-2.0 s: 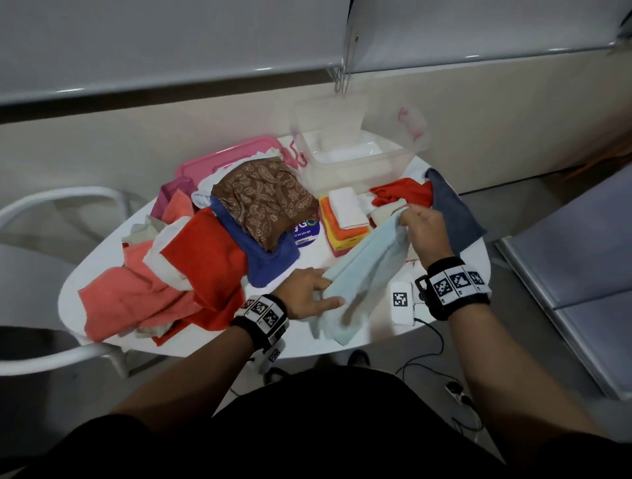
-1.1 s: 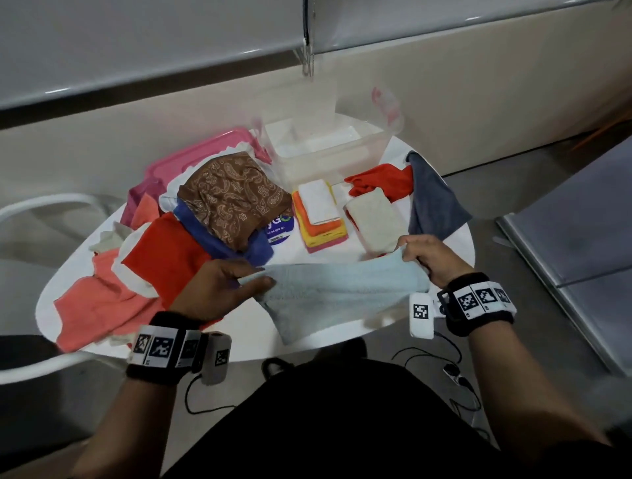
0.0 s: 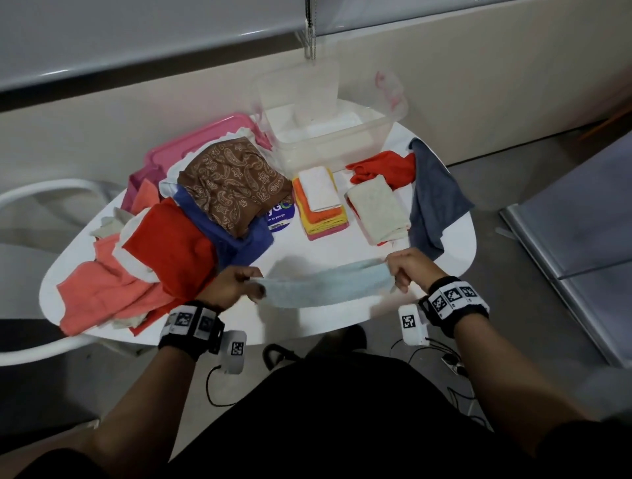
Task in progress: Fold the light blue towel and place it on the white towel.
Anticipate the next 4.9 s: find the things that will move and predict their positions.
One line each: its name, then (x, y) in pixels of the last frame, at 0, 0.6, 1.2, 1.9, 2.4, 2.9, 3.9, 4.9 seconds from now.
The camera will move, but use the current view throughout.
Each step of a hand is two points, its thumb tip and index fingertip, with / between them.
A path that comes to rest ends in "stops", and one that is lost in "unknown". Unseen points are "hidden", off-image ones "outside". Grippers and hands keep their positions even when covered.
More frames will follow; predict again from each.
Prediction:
light blue towel: (324, 284) (313, 316) (308, 289) (311, 308) (309, 277) (311, 278) stops
left hand: (265, 297)/(262, 293) (262, 319)/(258, 318) (248, 263)/(245, 261) (262, 310)/(263, 317) (257, 295)/(257, 280) (267, 301)/(258, 276) (272, 294)/(246, 281) (294, 288)/(288, 277)
right hand: (393, 273)/(398, 276) (388, 292)/(391, 292) (365, 247)/(359, 245) (366, 315)/(362, 314) (365, 285)/(355, 273) (358, 273)/(351, 260) (362, 279)/(355, 259) (319, 288)/(310, 280)

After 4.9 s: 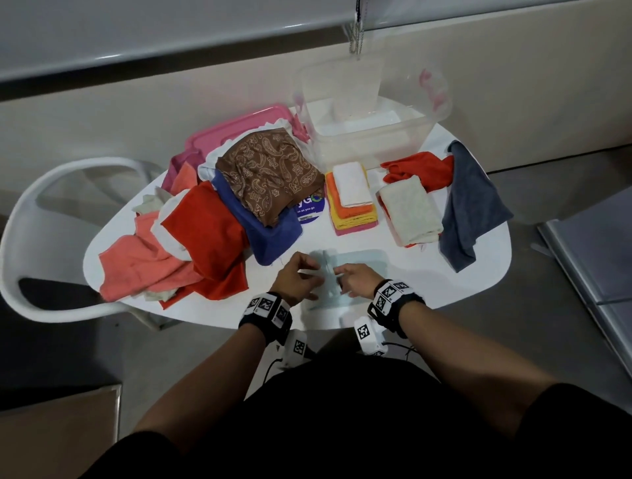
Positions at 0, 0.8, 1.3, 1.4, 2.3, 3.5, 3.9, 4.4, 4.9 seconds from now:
light blue towel: (336, 277) (337, 277) (343, 276) (345, 272) (346, 264) (352, 279) (355, 267) (415, 192) (408, 193)
left hand: (318, 280)/(313, 268) (316, 281)/(308, 275) (324, 283)/(310, 278) (324, 283)/(307, 279) (330, 268)/(325, 268) (352, 270)/(337, 261) (357, 246)/(345, 237) (419, 197)/(383, 180) (408, 213)/(401, 194)
right hand: (343, 283)/(334, 274) (332, 289)/(338, 289) (347, 295)/(343, 278) (334, 311)/(333, 297) (340, 272)/(354, 262) (362, 279)/(364, 258) (365, 259)/(363, 263) (438, 191)/(440, 180) (412, 195)/(419, 196)

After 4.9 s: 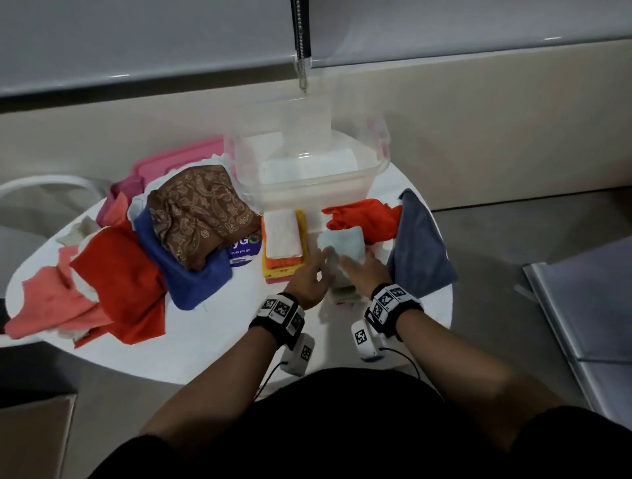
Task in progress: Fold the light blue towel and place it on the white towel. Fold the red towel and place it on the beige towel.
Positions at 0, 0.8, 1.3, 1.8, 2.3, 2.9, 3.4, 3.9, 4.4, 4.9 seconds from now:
light blue towel: (342, 247) (324, 235) (324, 235) (324, 235) (327, 227) (320, 210) stops
red towel: (365, 217) (357, 201) (374, 200) (342, 318) (342, 318) (342, 318) (342, 318) (343, 340) (268, 313) (240, 329)
stack of white, orange and yellow towels: (283, 243) (283, 243) (283, 243) (283, 243) (282, 230) (282, 220) stops
folded beige towel stack: (347, 290) (347, 290) (347, 290) (347, 290) (330, 264) (324, 248) (328, 241) stops
left hand: (333, 273)/(331, 249) (289, 222)/(256, 215) (314, 237)/(256, 217) (294, 220)/(258, 217) (285, 213)/(264, 213) (287, 209)/(264, 200) (267, 217)/(254, 217) (333, 312)/(328, 305) (273, 265)/(269, 276) (215, 306)/(226, 278)
right hand: (341, 251)/(357, 249) (349, 207)/(356, 216) (407, 194)/(402, 192) (342, 245)/(358, 251) (339, 228)/(346, 226) (315, 219)/(338, 209) (338, 219)/(355, 214) (348, 303)/(344, 300) (274, 317)/(291, 280) (324, 288)/(319, 288)

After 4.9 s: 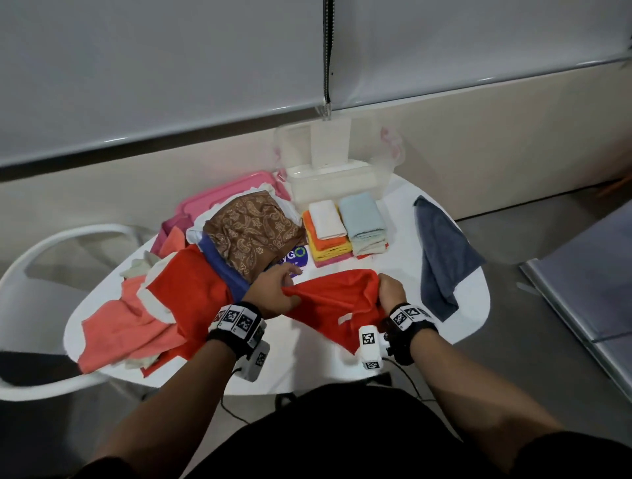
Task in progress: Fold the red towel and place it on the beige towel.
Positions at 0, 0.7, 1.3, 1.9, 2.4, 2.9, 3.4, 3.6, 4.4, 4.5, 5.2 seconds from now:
red towel: (338, 304) (320, 322) (303, 290) (336, 297) (350, 330) (360, 246) (344, 328) (340, 327) (325, 317) (326, 313) (320, 315)
left hand: (298, 299)/(300, 276) (294, 301)/(286, 287) (314, 254)/(307, 251) (292, 340)/(294, 334) (299, 371)/(294, 358) (279, 228)/(279, 218) (300, 346)/(303, 344) (292, 343)/(297, 339) (276, 304)/(271, 305) (278, 302)/(270, 304) (283, 299)/(272, 301)
right hand: (381, 278)/(373, 282) (331, 298)/(354, 300) (333, 272)/(341, 265) (389, 325)/(387, 324) (405, 354)/(401, 355) (421, 231)/(417, 223) (402, 342)/(388, 340) (398, 329)/(387, 328) (384, 291)/(387, 297) (388, 290)/(392, 295) (361, 329)/(377, 291)

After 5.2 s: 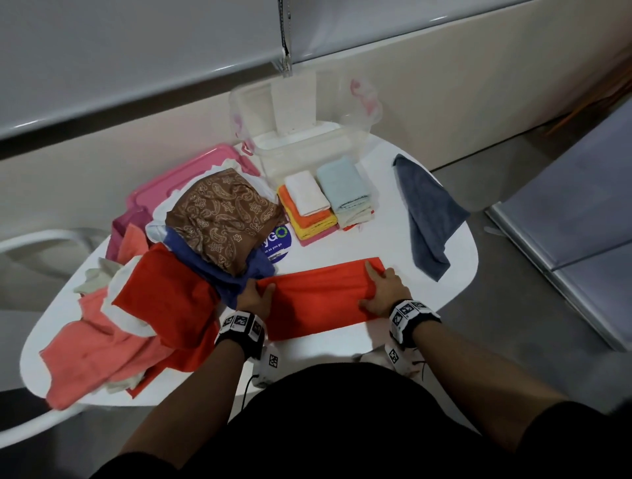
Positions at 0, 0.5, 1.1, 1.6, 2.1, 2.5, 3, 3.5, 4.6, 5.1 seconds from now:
red towel: (320, 298) (326, 300) (326, 295) (356, 288) (363, 279) (362, 283) (367, 277) (374, 264) (389, 268) (383, 233)
left hand: (273, 286)/(261, 290) (283, 302)/(268, 296) (273, 298)/(265, 298) (344, 287)/(342, 281) (333, 284)/(325, 280) (332, 297)/(321, 289) (334, 305)/(340, 290) (344, 260)/(338, 265) (382, 254)/(359, 269) (372, 218)/(354, 215)
right hand: (359, 302)/(369, 261) (364, 301)/(361, 272) (371, 299)/(362, 265) (360, 293)/(353, 289) (369, 285)/(364, 280) (381, 293)/(379, 285) (370, 338)/(366, 299) (391, 257)/(393, 254) (412, 276)/(411, 265) (382, 222)/(378, 230)

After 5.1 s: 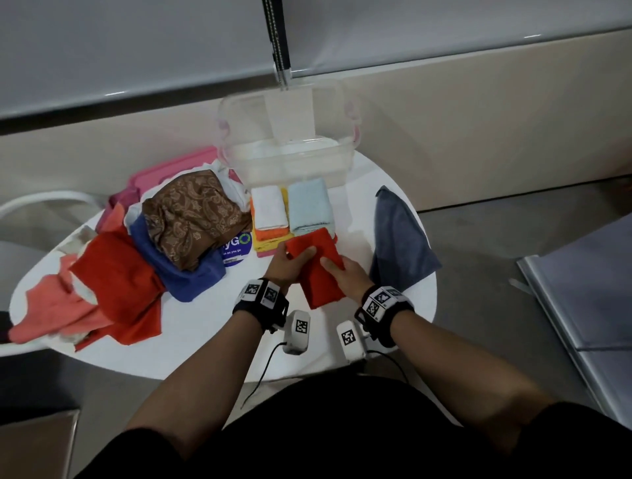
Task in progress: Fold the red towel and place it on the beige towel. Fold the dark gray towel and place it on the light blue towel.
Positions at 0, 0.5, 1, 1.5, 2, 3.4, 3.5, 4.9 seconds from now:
red towel: (318, 267) (309, 198) stops
dark gray towel: (401, 242) (401, 242) (401, 242) (390, 264) (341, 296) (276, 259) (275, 259) (277, 312)
left hand: (313, 249)/(302, 240) (297, 193)/(288, 172) (312, 207)/(310, 189) (326, 207)/(323, 186) (312, 277)/(323, 253) (207, 248)/(200, 261) (206, 247)/(206, 246) (213, 292)/(214, 295)
right hand: (319, 256)/(322, 261) (322, 195)/(324, 201) (348, 207)/(348, 203) (384, 259)/(409, 247) (332, 283)/(340, 275) (315, 236)/(315, 238) (324, 222)/(324, 225) (318, 295)/(323, 301)

